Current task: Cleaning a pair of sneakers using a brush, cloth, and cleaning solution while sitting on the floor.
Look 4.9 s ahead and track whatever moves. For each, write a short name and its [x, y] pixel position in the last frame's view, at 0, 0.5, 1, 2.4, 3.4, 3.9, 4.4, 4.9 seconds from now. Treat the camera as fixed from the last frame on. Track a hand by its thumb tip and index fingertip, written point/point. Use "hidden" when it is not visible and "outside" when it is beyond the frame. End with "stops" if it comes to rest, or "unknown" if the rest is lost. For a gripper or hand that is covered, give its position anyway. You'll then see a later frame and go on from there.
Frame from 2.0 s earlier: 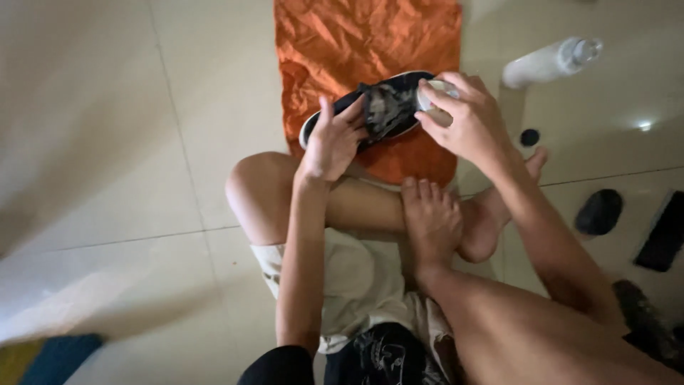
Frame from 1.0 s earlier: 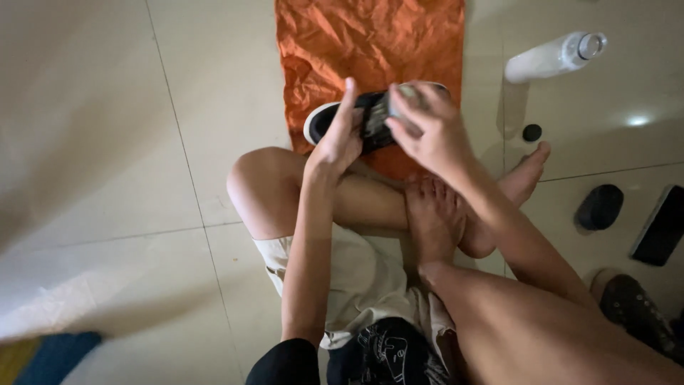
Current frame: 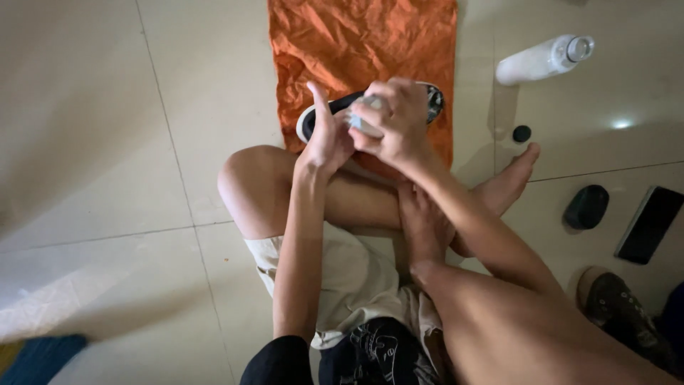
dark navy sneaker with white sole: [367, 110] [368, 118] [375, 109] [244, 51] [303, 75] [316, 74] [333, 98] [335, 96]
grey scrub brush with white bristles: [368, 115] [384, 114] [464, 56] outside stops
orange cloth: [363, 59] [363, 59] [363, 59] [362, 91] [362, 62] [412, 86] [379, 81] [329, 106]
left hand: [313, 84]/[385, 102] [309, 85]/[390, 107] [300, 87]/[364, 108] [175, 121]/[220, 58] [249, 43]/[307, 60] [258, 34]/[298, 77] [270, 62]/[329, 82] [259, 74]/[314, 98]
right hand: [351, 131]/[355, 106] [391, 106]/[384, 107] [508, 30]/[483, 17] [340, 96]/[343, 44] [327, 37]/[331, 47] [434, 34]/[429, 39] [387, 87]/[388, 85] [344, 119]/[330, 115]

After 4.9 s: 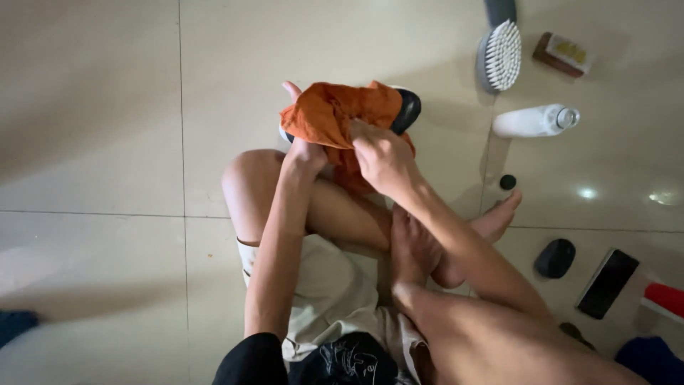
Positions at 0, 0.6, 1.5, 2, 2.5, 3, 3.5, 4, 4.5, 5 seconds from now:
dark navy sneaker with white sole: [351, 115] [355, 115] [364, 126] [358, 120] [370, 111] [369, 115] [368, 119] [374, 114] [403, 78] [399, 75]
orange cloth: [347, 123] [435, 144] [379, 150] [382, 136] [390, 137] [378, 143] [424, 126] [451, 130] [474, 118] [394, 124]
left hand: [285, 82]/[331, 113] [292, 85]/[345, 106] [323, 70]/[378, 95] [322, 74]/[381, 109] [330, 82]/[390, 129] [323, 137]/[327, 122] [306, 126]/[326, 108] [304, 83]/[356, 132] [277, 84]/[385, 90] [298, 103]/[384, 96]
right hand: [356, 138]/[344, 132] [452, 132]/[454, 109] [393, 141]/[395, 136] [384, 140]/[379, 136] [406, 146]/[402, 149] [401, 142]/[407, 150] [403, 141]/[405, 139] [491, 109]/[477, 97] [482, 137]/[491, 124] [403, 150]/[389, 131]

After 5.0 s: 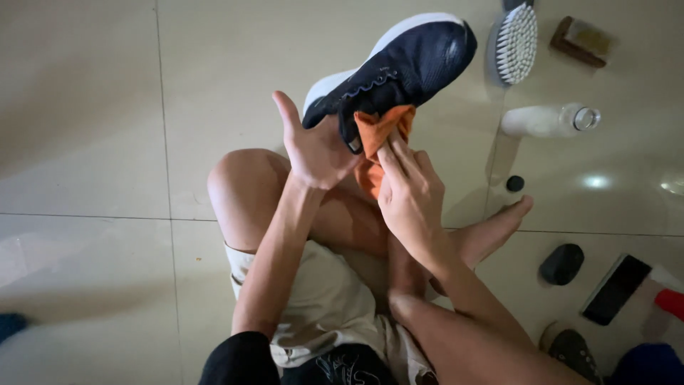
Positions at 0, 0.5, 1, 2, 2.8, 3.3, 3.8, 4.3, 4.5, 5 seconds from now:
dark navy sneaker with white sole: [389, 79] [405, 68] [348, 50] [366, 75] [380, 108] [394, 102] [400, 116] [357, 71] [356, 82] [335, 115]
orange cloth: [379, 139] [405, 157] [362, 204] [457, 68] [444, 72] [383, 132] [354, 174] [526, 203] [475, 176] [472, 178]
left hand: [276, 109]/[371, 103] [302, 105]/[375, 100] [254, 96]/[332, 85] [391, 133]/[389, 125] [415, 157]/[395, 161] [421, 158]/[391, 163] [422, 158]/[389, 165] [276, 65]/[343, 61] [278, 77]/[343, 68] [298, 92]/[348, 80]
right hand: [393, 162]/[378, 141] [439, 143]/[419, 112] [367, 204]/[347, 197] [451, 92]/[454, 85] [435, 111]/[429, 105] [413, 158]/[414, 162] [382, 184]/[373, 182] [544, 206]/[535, 186] [509, 201]/[512, 175] [512, 202]/[507, 175]

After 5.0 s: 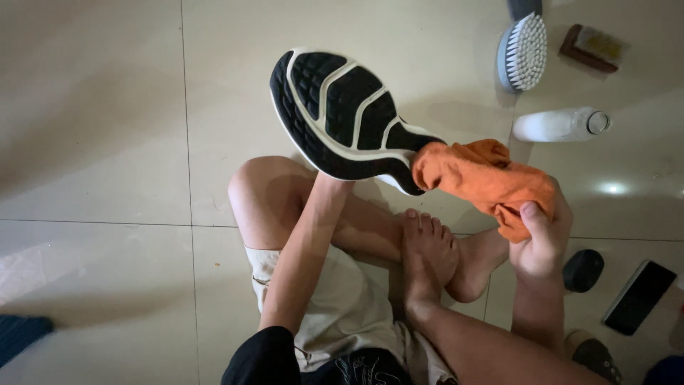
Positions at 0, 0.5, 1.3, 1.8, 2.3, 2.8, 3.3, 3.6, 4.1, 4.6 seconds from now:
dark navy sneaker with white sole: [351, 123] [393, 133] [407, 137] [420, 144] [415, 141] [394, 95] [339, 83] [382, 93] [392, 125] [379, 115]
orange cloth: [486, 182] [466, 119] [488, 129] [508, 117] [483, 142] [416, 187] [449, 179] [472, 129] [414, 121] [459, 171]
left hand: [315, 102]/[363, 90] [338, 101]/[397, 94] [344, 105]/[414, 124] [360, 105]/[412, 121] [355, 101]/[404, 115] [328, 86]/[370, 90] [344, 85]/[349, 93] [351, 91]/[379, 82] [393, 107]/[415, 114] [358, 108]/[371, 119]
right hand: [527, 204]/[522, 178] [429, 142]/[441, 125] [453, 153]/[457, 153] [497, 153]/[475, 147] [476, 166]/[462, 156] [419, 188]/[418, 176] [462, 173]/[482, 159] [491, 148]/[517, 118] [433, 157]/[423, 152] [472, 181]/[492, 164]

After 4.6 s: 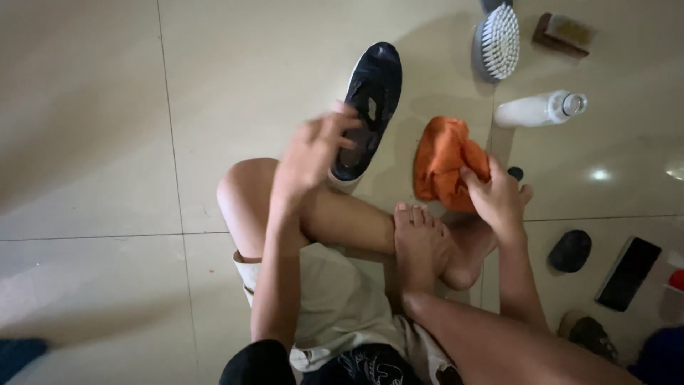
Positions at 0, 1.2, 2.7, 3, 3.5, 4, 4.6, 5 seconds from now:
dark navy sneaker with white sole: [367, 112] [385, 132] [384, 139] [377, 115] [284, 35] [267, 18] stops
grey scrub brush with white bristles: [496, 43] [496, 43] [496, 43] [496, 43] [498, 41] [475, 57] [532, 185] [532, 185]
orange cloth: [449, 163] [465, 174] stops
blue and grey shoe insole: [496, 3] [496, 3] [496, 3] [496, 3] [496, 3] [496, 3] outside [441, 52]
left hand: [345, 107]/[359, 118] [397, 118]/[387, 118] [380, 103]/[374, 101] [369, 88]/[362, 85] outside outside outside [408, 83]/[399, 89]
right hand: [462, 171]/[481, 154] [409, 130]/[420, 140] [424, 122]/[418, 124] [444, 92]/[458, 78] [478, 61]/[535, 21] [457, 85]/[499, 40] [510, 223]/[561, 187] [514, 222]/[569, 178]

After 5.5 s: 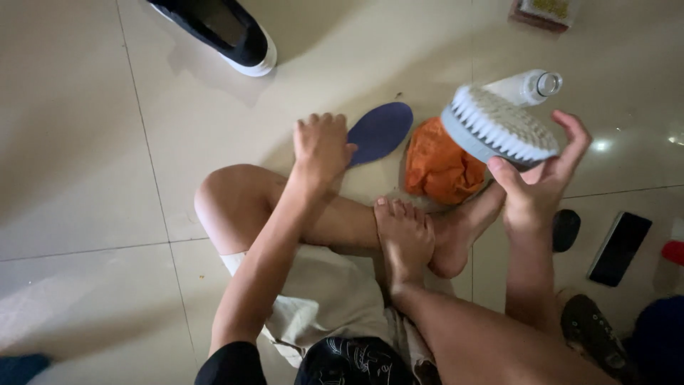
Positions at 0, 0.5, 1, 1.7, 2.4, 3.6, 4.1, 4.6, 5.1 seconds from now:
grey scrub brush with white bristles: [499, 128] [396, 115] [395, 102] [383, 121] [384, 123] [383, 135] [405, 105] [395, 112] [380, 135]
blue and grey shoe insole: [366, 139] [360, 132] [360, 131] [356, 128] [359, 126] stops
left hand: [352, 146]/[340, 129] [371, 151]/[360, 141] [368, 157]/[357, 151] [366, 150]/[357, 150] [367, 149]/[355, 150] [365, 147]/[359, 147] [369, 149]/[360, 147] stops
right hand: [485, 154]/[562, 110] [401, 140]/[389, 105] [392, 122]/[373, 102] [372, 132]/[368, 100] [374, 131]/[372, 100] [373, 145]/[369, 113] [390, 123]/[389, 96] [382, 128]/[381, 98] [370, 138]/[377, 125]

